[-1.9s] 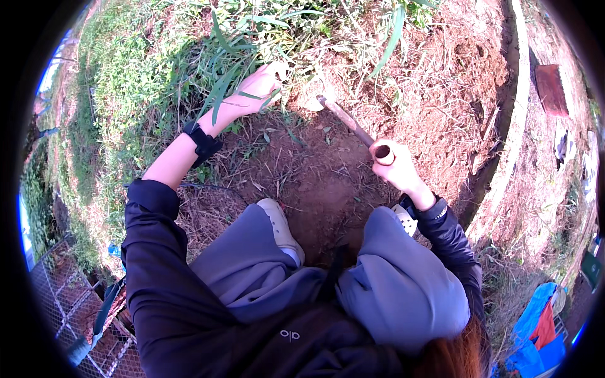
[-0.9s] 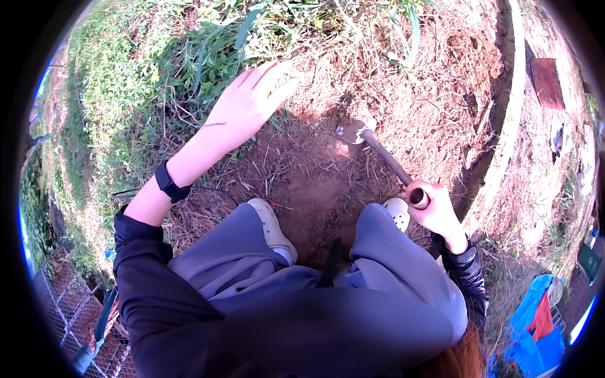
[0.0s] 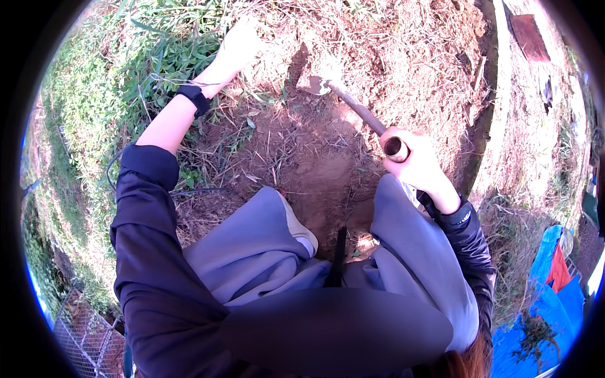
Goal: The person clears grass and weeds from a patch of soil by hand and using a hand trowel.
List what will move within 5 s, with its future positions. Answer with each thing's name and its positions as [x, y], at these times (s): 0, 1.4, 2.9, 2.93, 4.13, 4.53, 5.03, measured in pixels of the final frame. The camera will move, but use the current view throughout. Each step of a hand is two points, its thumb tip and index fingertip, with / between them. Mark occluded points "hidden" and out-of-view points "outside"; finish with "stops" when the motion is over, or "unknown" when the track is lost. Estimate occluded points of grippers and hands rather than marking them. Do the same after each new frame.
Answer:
short hand hoe with tubular handle: [354, 106] [310, 66] [344, 59] [351, 60] [309, 85] [316, 85] [251, 27]
bunch of long green grass: [203, 21] [203, 21] [203, 21] [203, 21] [154, 36] [133, 60] [138, 66]
left hand: [256, 42]/[260, 38] [239, 60]/[242, 58] [272, 79]/[288, 60] [277, 75]/[292, 57] [227, 85]/[227, 74] [218, 90]/[215, 80] [219, 85]/[211, 76]
right hand: [389, 158]/[386, 147] [343, 96]/[340, 83] [375, 101]/[374, 89] [382, 105]/[381, 93] [335, 120]/[332, 113] [349, 122]/[347, 112] [262, 47]/[267, 39]

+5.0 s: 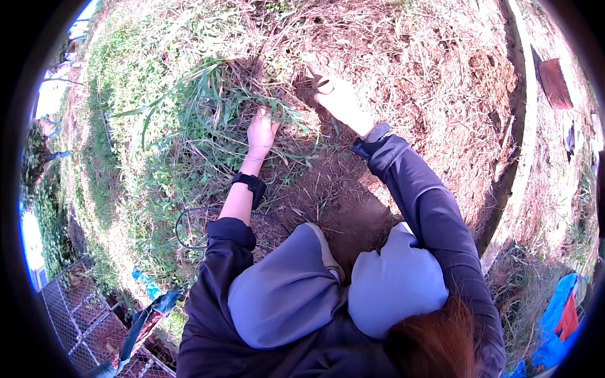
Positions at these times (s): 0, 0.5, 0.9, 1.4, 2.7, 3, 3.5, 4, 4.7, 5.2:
short hand hoe with tubular handle: [315, 75] [360, 115] [330, 95] [409, 101] [484, 152] [485, 162] [462, 154] [464, 170] [468, 170] [420, 138]
bunch of long green grass: [210, 90] [199, 102] [231, 123] stops
clump of dry stems and leafy weeds: hidden hidden hidden outside outside outside outside outside outside [171, 115]
left hand: [278, 121]/[272, 110] [274, 121]/[268, 113] [299, 129]/[304, 109] [296, 141]/[244, 122] [255, 121]/[245, 121] [249, 105]/[243, 106] [243, 122]/[221, 114] [361, 51]/[352, 7] [284, 34]/[278, 25] [191, 138]/[187, 138]
right hand: [323, 96]/[328, 89] [389, 143]/[386, 134] [344, 105]/[345, 104] [430, 125]/[432, 119] [496, 207]/[500, 200] [493, 214]/[498, 207] [474, 209]/[476, 201] [465, 223]/[469, 214] [474, 223]/[475, 213] [454, 189]/[453, 178]

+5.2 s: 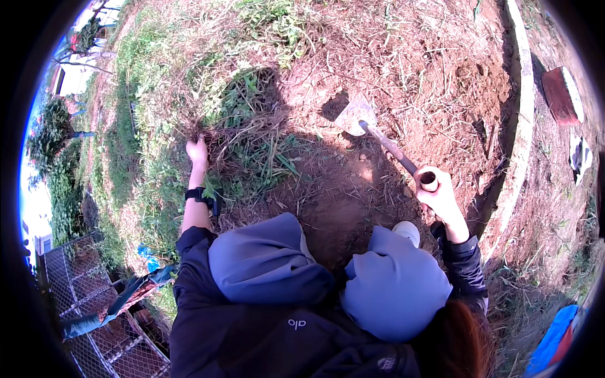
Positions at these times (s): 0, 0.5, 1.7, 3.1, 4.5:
short hand hoe with tubular handle: [386, 142] [308, 101] [334, 159] [314, 138] [321, 134]
clump of dry stems and leafy weeds: [194, 109] [217, 137] [223, 132] [202, 140] [202, 140]
left hand: [208, 129]/[205, 129] [225, 146]/[223, 145] [220, 142]/[212, 142] [266, 123]/[261, 116] [273, 119]/[265, 112]
right hand: [418, 193]/[417, 182] [316, 122]/[317, 115] [356, 196]/[354, 191] [330, 172]/[331, 165] [334, 172]/[335, 169]

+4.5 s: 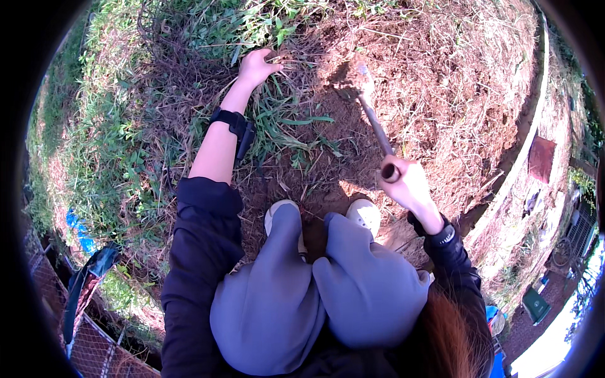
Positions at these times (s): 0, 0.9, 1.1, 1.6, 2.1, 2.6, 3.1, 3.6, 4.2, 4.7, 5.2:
short hand hoe with tubular handle: [373, 121] [380, 138] [353, 108] [377, 132] [354, 96] [384, 144] [348, 97] [396, 145] [338, 133] [417, 163] [332, 141]
bunch of long green grass: [265, 99] [265, 99] [265, 99] [265, 99] [265, 99] [265, 99] [265, 99] [265, 99] [265, 99] [268, 108] [197, 31]
clump of dry stems and leafy weeds: [203, 66] [203, 66] [203, 66] [203, 66] [203, 66] [203, 66] [203, 66] [203, 66] [203, 66] [218, 79] [146, 35]
left hand: [284, 68]/[271, 53] [280, 67]/[270, 52] [282, 63]/[272, 50] [279, 65]/[270, 53] [290, 66]/[276, 51] [315, 70]/[307, 46] [314, 145]/[319, 117] [242, 144]/[244, 118] [290, 183]/[297, 161] [272, 115]/[271, 108] [194, 31]/[193, 22]
right hand: [379, 174]/[381, 170] [399, 193]/[401, 189] [365, 158]/[367, 153] [380, 180]/[383, 175] [363, 141]/[363, 137] [390, 196]/[391, 192] [353, 140]/[355, 135] [408, 201]/[411, 196] [351, 180]/[354, 174] [426, 228]/[428, 224] [354, 187]/[355, 181]

